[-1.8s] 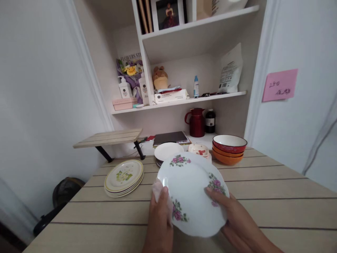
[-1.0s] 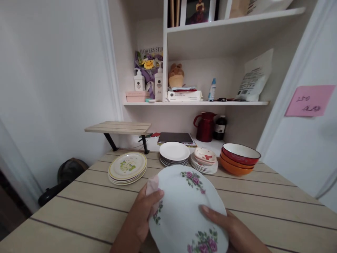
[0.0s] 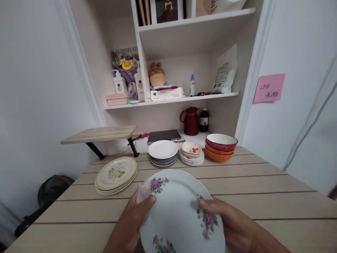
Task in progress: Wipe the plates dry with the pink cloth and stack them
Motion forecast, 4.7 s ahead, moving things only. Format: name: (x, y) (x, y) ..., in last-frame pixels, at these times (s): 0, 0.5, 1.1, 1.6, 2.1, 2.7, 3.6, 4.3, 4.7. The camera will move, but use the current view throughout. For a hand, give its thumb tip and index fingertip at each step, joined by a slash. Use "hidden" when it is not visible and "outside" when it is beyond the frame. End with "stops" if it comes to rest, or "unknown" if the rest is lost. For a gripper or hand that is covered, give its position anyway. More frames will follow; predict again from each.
white plate with purple flowers: (182, 218) (183, 194) (182, 200) (182, 198) (174, 214) (178, 204) (180, 199) (186, 186) (179, 195)
pink cloth: (144, 191) (151, 188) (154, 190) (178, 194) (166, 190) (169, 190) (180, 198) (189, 201) (176, 175)
left hand: (156, 195)/(154, 185) (163, 188)/(156, 178) (160, 196)/(148, 176) (180, 213)/(180, 196) (165, 199)/(170, 193) (166, 199)/(168, 191) (176, 208)/(181, 191) (185, 210)/(188, 196) (172, 191)/(177, 171)
right hand: (197, 202)/(183, 205) (194, 187)/(184, 182) (192, 187)/(183, 186) (197, 178)/(182, 183) (190, 188)/(173, 193) (192, 185)/(178, 187) (198, 181)/(179, 185) (205, 173)/(186, 177) (198, 178)/(179, 178)

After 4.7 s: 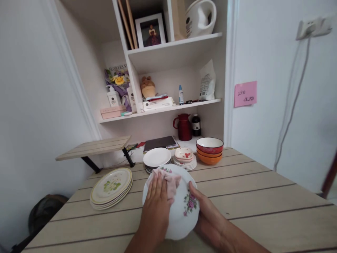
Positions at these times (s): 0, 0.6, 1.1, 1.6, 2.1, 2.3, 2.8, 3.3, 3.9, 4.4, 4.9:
white plate with purple flowers: (171, 202) (180, 189) (175, 201) (175, 203) (164, 214) (168, 215) (172, 200) (174, 201) (164, 219) (176, 192) (176, 202)
pink cloth: (168, 183) (189, 192) (182, 201) (163, 188) (172, 195) (163, 189) (173, 197) (169, 196) (181, 205) (184, 215) (167, 203)
left hand: (166, 199)/(169, 178) (194, 218)/(194, 196) (175, 210)/(184, 200) (165, 200)/(162, 185) (164, 203)/(169, 185) (158, 198)/(161, 184) (164, 202)/(167, 185) (162, 201)/(157, 185) (175, 206)/(178, 185) (181, 216)/(190, 204) (159, 201)/(155, 181)
right hand: (187, 183)/(171, 185) (198, 171)/(181, 176) (190, 178)/(173, 186) (187, 183)/(173, 187) (180, 192)/(165, 198) (181, 191)/(165, 197) (190, 180)/(173, 185) (188, 182)/(172, 187) (182, 188)/(165, 195) (193, 175)/(174, 184) (189, 181)/(173, 187)

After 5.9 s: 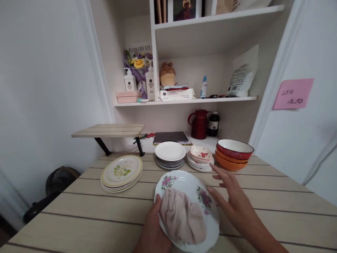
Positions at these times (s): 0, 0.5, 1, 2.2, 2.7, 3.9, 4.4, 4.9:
white plate with purple flowers: (187, 211) (198, 218) (192, 213) (195, 219) (191, 215) (178, 203) (197, 221) (197, 218)
pink cloth: (182, 216) (181, 194) (177, 226) (172, 210) (198, 199) (189, 200) (186, 183) (172, 200)
left hand: (164, 192)/(182, 191) (172, 194)/(194, 197) (170, 194)/(191, 196) (161, 193)/(185, 192) (164, 194)/(184, 192) (154, 188)/(174, 184) (165, 192)/(189, 192) (163, 192)/(184, 192)
right hand: (211, 188)/(210, 168) (192, 210)/(179, 188) (195, 236)/(176, 220) (180, 219)/(168, 208) (204, 212)/(192, 210) (203, 211)/(184, 199) (195, 197)/(183, 181) (182, 218)/(166, 203)

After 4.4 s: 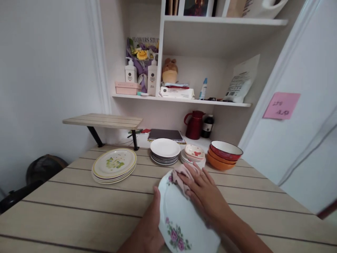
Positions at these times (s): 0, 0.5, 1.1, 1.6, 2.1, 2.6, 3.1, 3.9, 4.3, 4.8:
white plate with purple flowers: (189, 214) (189, 211) (169, 190) (177, 205) (172, 201) (171, 200) (172, 199) (165, 211) (168, 206) (172, 200)
pink cloth: (182, 178) (167, 193) (163, 207) (185, 191) (185, 191) (185, 191) (186, 190) (187, 183) (190, 187) (166, 170)
left hand: (160, 186)/(182, 187) (157, 186)/(178, 187) (147, 180)/(165, 178) (160, 186)/(171, 186) (155, 182)/(166, 183) (150, 182)/(144, 175) (180, 215)/(176, 186) (185, 210)/(189, 185) (184, 208)/(195, 192) (155, 187)/(162, 173)
right hand: (188, 191)/(178, 176) (174, 211)/(160, 196) (173, 224)/(158, 206) (206, 184)/(202, 166) (195, 186)/(176, 185) (195, 186)/(174, 185) (193, 185)/(174, 185) (190, 189)/(172, 191) (196, 190)/(175, 188) (195, 186)/(175, 184)

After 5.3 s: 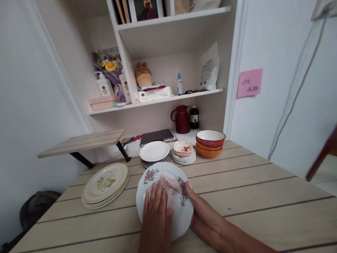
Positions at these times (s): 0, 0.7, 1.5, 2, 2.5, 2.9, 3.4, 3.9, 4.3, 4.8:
white plate with purple flowers: (165, 201) (173, 187) (165, 209) (170, 199) (167, 206) (166, 210) (168, 206) (165, 221) (167, 212) (173, 193)
pink cloth: (167, 190) (172, 199) (167, 193) (163, 212) (168, 213) (171, 212) (156, 198) (143, 193) (150, 196) (168, 204)
left hand: (168, 210)/(168, 188) (170, 214)/(176, 201) (168, 214)/(165, 188) (154, 209)/(162, 194) (165, 215)/(168, 193) (166, 216)/(176, 196) (169, 216)/(172, 192) (156, 203)/(157, 184) (159, 206)/(161, 186) (182, 223)/(183, 202)
right hand: (185, 181)/(168, 185) (196, 170)/(173, 177) (182, 185)/(167, 190) (186, 180)/(169, 185) (184, 185)/(169, 189) (184, 183)/(165, 191) (186, 182)/(170, 188) (178, 190)/(165, 196) (183, 185)/(167, 190) (189, 176)/(174, 182)

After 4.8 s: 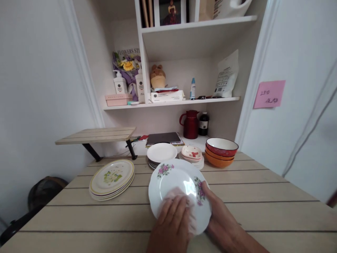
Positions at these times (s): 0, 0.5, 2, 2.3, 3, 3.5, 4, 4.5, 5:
white plate with purple flowers: (180, 197) (175, 214) (184, 216) (188, 221) (182, 216) (184, 219) (165, 203) (175, 211) (190, 225)
pink cloth: (180, 206) (167, 201) (174, 216) (181, 184) (181, 189) (168, 205) (179, 212) (181, 182) (165, 194)
left hand: (188, 229)/(191, 207) (170, 212)/(175, 190) (166, 199)/(182, 195) (160, 202)/(179, 197) (159, 200)/(175, 195) (159, 198)/(176, 196) (148, 194)/(165, 189) (151, 196)/(168, 192) (153, 198)/(174, 196)
right hand: (198, 182)/(181, 186) (193, 189)/(177, 192) (182, 233)/(168, 204) (190, 197)/(177, 185) (194, 196)/(178, 190) (179, 211)/(164, 207) (194, 222)/(181, 223) (193, 193)/(181, 184) (182, 204)/(166, 194)

